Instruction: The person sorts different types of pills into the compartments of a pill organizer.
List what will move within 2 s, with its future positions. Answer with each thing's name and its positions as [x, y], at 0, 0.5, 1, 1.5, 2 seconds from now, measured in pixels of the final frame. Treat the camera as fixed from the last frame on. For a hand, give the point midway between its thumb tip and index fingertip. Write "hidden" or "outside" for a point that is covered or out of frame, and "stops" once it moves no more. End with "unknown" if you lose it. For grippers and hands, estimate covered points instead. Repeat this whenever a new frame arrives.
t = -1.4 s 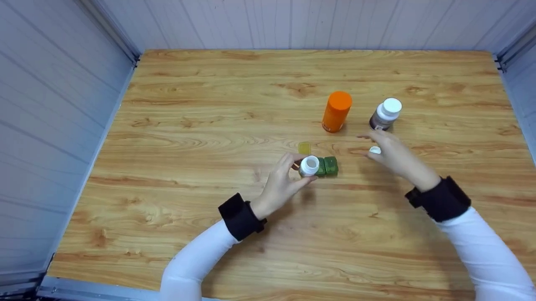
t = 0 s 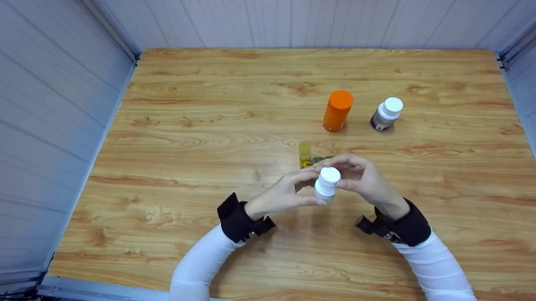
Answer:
small white pill bottle: [325, 189] [325, 177] [321, 170] [324, 186] [316, 170]
small white bottle cap: [330, 176] [330, 167] [326, 161] [327, 174] [321, 161]
left hand: [324, 189] [325, 178] [322, 171] [323, 184] [319, 168]
right hand: [328, 173] [326, 166] [318, 158] [320, 173] [315, 161]

